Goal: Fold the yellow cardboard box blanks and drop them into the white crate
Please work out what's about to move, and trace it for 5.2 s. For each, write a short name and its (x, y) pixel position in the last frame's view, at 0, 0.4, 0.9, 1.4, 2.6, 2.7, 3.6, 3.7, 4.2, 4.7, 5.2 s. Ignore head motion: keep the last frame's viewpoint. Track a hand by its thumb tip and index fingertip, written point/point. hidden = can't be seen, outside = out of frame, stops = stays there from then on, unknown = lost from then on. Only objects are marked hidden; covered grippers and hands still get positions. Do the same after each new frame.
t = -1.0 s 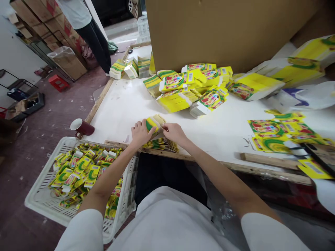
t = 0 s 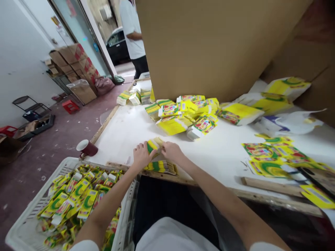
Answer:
right hand: (163, 149)/(162, 148) (150, 159)/(151, 157) (163, 151)/(162, 149) (168, 154)/(164, 152) unknown

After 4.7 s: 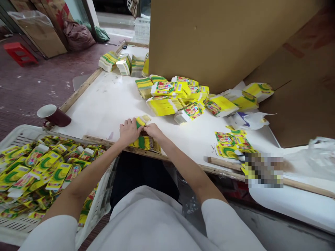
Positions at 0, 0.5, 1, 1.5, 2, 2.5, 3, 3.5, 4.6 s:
right hand: (139, 128)/(141, 126) (153, 138)/(151, 138) (153, 127)/(151, 128) (142, 128)/(144, 128) (152, 132)/(149, 133) (152, 125)/(149, 126) (146, 125)/(146, 129) (151, 129)/(148, 130) (147, 124)/(146, 127)

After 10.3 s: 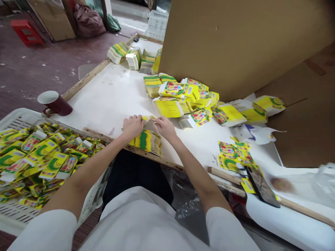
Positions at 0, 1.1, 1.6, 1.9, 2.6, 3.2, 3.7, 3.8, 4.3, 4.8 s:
right hand: (156, 124)/(151, 121) (151, 121)/(148, 121) (151, 123)/(149, 125) (151, 123)/(149, 125) (155, 122)/(150, 122) (155, 121)/(151, 122) (152, 119)/(151, 122) (151, 119)/(150, 123) (145, 121)/(147, 118) (158, 135)/(152, 135)

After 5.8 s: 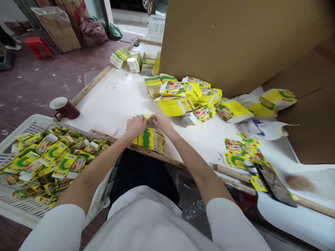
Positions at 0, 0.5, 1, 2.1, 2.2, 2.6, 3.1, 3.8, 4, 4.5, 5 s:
right hand: (154, 118)/(153, 119) (149, 121)/(149, 125) (156, 129)/(156, 132) (154, 119)/(153, 119) (153, 118)/(152, 121) (144, 122)/(146, 126) (155, 131)/(157, 133) (157, 120)/(155, 122) (156, 119)/(154, 121) (153, 118)/(152, 119) (143, 119)/(143, 122)

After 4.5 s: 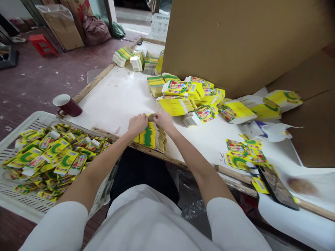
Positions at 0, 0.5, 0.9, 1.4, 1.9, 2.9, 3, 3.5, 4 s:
left hand: (147, 117)/(144, 119) (145, 116)/(144, 119) (146, 114)/(143, 119) (147, 115)/(144, 120) (147, 115)/(144, 120) (146, 115)/(144, 120) (146, 115)/(144, 120) (126, 114)/(131, 114) (134, 141)/(133, 120)
right hand: (155, 117)/(154, 118) (145, 118)/(144, 120) (150, 118)/(151, 119) (158, 116)/(154, 114) (155, 116)/(153, 117) (144, 115)/(146, 111) (147, 114)/(148, 112) (159, 124)/(153, 123) (164, 139)/(161, 125)

